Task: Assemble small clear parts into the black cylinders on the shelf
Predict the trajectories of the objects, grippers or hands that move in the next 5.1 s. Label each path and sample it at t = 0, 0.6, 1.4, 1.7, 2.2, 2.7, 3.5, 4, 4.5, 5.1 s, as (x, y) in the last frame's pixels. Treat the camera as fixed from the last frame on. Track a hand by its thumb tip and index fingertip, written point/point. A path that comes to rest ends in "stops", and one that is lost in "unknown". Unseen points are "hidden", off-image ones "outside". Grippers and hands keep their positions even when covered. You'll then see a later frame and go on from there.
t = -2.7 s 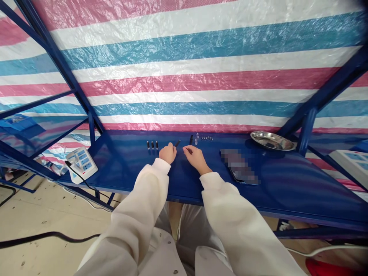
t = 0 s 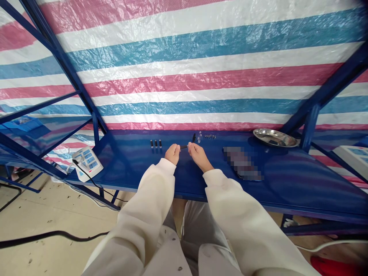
black cylinder: (183, 147) (181, 148) (179, 148) (175, 148) (181, 150) (195, 141) stops
clear plastic cap: hidden hidden (184, 151) (186, 144) (187, 152) (192, 147) (199, 142) stops
left hand: (179, 145)/(180, 152) (179, 141)/(178, 153) (175, 143)/(174, 145) (181, 145)/(177, 147) (180, 146)/(177, 148) (178, 145)/(176, 148) (178, 146)/(177, 149) (170, 147)/(161, 136) (169, 146)/(158, 136) (168, 144)/(166, 140)
right hand: (189, 143)/(191, 152) (188, 144)/(189, 152) (185, 152)/(185, 152) (186, 148)/(184, 148) (182, 153)/(181, 153) (195, 144)/(196, 145) (199, 146)/(199, 145) (198, 146)/(201, 146) (188, 148)/(188, 151) (185, 151)/(186, 155)

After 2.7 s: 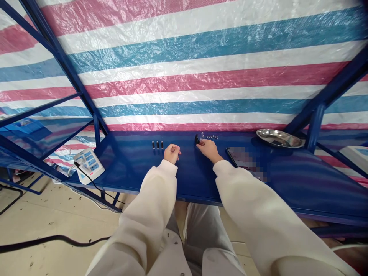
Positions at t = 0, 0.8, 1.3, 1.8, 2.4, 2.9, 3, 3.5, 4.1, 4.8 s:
black cylinder: (162, 145) (162, 145) (162, 145) (165, 145) (168, 145) (169, 146) (170, 147) (175, 150) (177, 150) (195, 145)
clear plastic cap: (195, 149) (202, 143) (202, 143) (202, 142) (202, 142) (202, 142) (202, 142) (202, 142) (202, 142) hidden
clear plastic cap: hidden hidden hidden hidden hidden hidden hidden (181, 152) (203, 146) (203, 144)
left hand: (180, 146)/(178, 150) (181, 148)/(179, 150) (172, 148)/(163, 138) (171, 147)/(159, 137) (170, 146)/(167, 142) (172, 143)/(170, 145) (173, 143)/(171, 145) (180, 146)/(178, 147) (182, 148)/(181, 148) (197, 148)/(197, 148)
right hand: (198, 145)/(198, 146) (201, 147)/(201, 146) (201, 147)/(203, 147) (190, 149)/(191, 152) (188, 152)/(188, 156) (187, 153)/(186, 154) (186, 154)/(184, 151) (185, 154)/(183, 154) (202, 150)/(201, 150) (203, 149)/(202, 150)

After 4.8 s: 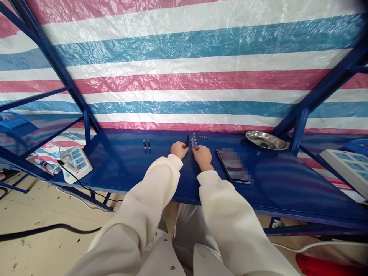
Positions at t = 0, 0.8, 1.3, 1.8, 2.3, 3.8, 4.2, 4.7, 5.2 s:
black cylinder: (149, 144) (149, 144) (149, 144) (161, 148) (171, 150) (170, 150) (185, 148) stops
clear plastic cap: hidden hidden hidden hidden (174, 152) (194, 150) stops
left hand: (188, 148)/(188, 148) (175, 148)/(173, 140) (155, 145)/(148, 138) (163, 144)/(164, 146) (174, 148)/(175, 148) (176, 151)/(175, 150) (188, 150)/(187, 152) (188, 153)/(186, 151) (154, 142)/(134, 139)
right hand: (193, 149)/(193, 150) (192, 150)/(196, 150) (181, 151)/(189, 157) (179, 152)/(185, 158) (176, 154)/(175, 155) (193, 152)/(194, 154) (192, 152)/(194, 153) (192, 152)/(194, 152) (189, 152)/(193, 158)

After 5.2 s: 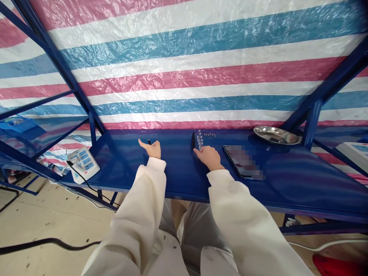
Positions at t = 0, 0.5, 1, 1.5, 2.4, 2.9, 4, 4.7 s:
black cylinder: (149, 141) (152, 142) (173, 147) (173, 147) (171, 145) (172, 148) (191, 152) (192, 149)
clear plastic cap: hidden hidden hidden hidden (180, 151) (189, 151) (201, 150) (201, 149)
left hand: (159, 141)/(140, 139) (157, 140)/(150, 140) (179, 147)/(180, 145) (178, 147)/(179, 145) (175, 143)/(174, 144) (179, 148)/(179, 145) (196, 155)/(193, 153) (193, 151)/(192, 151)
right hand: (195, 150)/(200, 156) (186, 152)/(196, 158) (182, 151)/(182, 157) (182, 153)/(183, 157) (180, 154)/(181, 154) (187, 156)/(187, 156) (200, 154)/(201, 154) (199, 154)/(202, 154)

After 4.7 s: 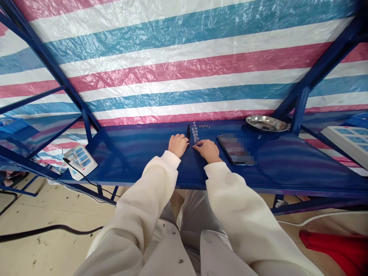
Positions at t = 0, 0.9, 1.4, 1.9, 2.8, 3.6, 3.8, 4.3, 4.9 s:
black cylinder: (187, 141) (166, 137) (166, 138) (168, 139) (170, 141) (161, 134) (150, 134) (139, 137) (140, 137)
clear plastic cap: (196, 141) (173, 138) (173, 139) (173, 141) (175, 142) hidden hidden hidden hidden
left hand: (188, 143)/(188, 143) (164, 137)/(163, 136) (165, 138)/(164, 137) (167, 137)/(168, 138) (175, 143)/(172, 144) (166, 136)/(164, 138) (152, 136)/(151, 136) (142, 142)/(140, 141) (142, 143)/(140, 142)
right hand: (194, 146)/(197, 146) (174, 144)/(176, 143) (175, 146)/(177, 146) (176, 145)/(178, 144) (176, 143)/(175, 143) (175, 146)/(170, 139) (174, 146)/(169, 142) (175, 145)/(169, 144) (185, 134)/(182, 130)

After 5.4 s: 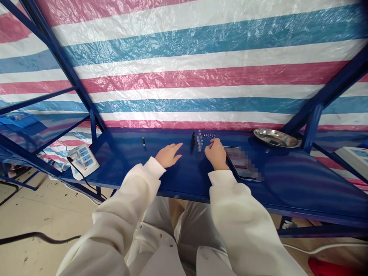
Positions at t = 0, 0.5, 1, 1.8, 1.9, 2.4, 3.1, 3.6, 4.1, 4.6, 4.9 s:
black cylinder: (192, 145) (192, 145) (190, 148) (190, 149) (189, 150) (172, 147) (172, 147) (171, 146) (170, 145) (174, 147) (174, 148)
clear plastic cap: (200, 146) (200, 146) (200, 147) (199, 146) (199, 146) (198, 145) (197, 143) (191, 138) (183, 145) (181, 148) (181, 148)
left hand: (180, 155)/(183, 145) (189, 150)/(191, 147) (188, 151)/(189, 149) (189, 151)/(188, 152) (187, 152)/(187, 152) (173, 148)/(172, 148) (172, 148)/(172, 149) (171, 146)/(171, 147) (169, 145)/(170, 145) (175, 148)/(176, 147) (176, 148)/(176, 147)
right hand: (210, 147)/(210, 141) (201, 153)/(201, 151) (199, 152)/(200, 151) unknown

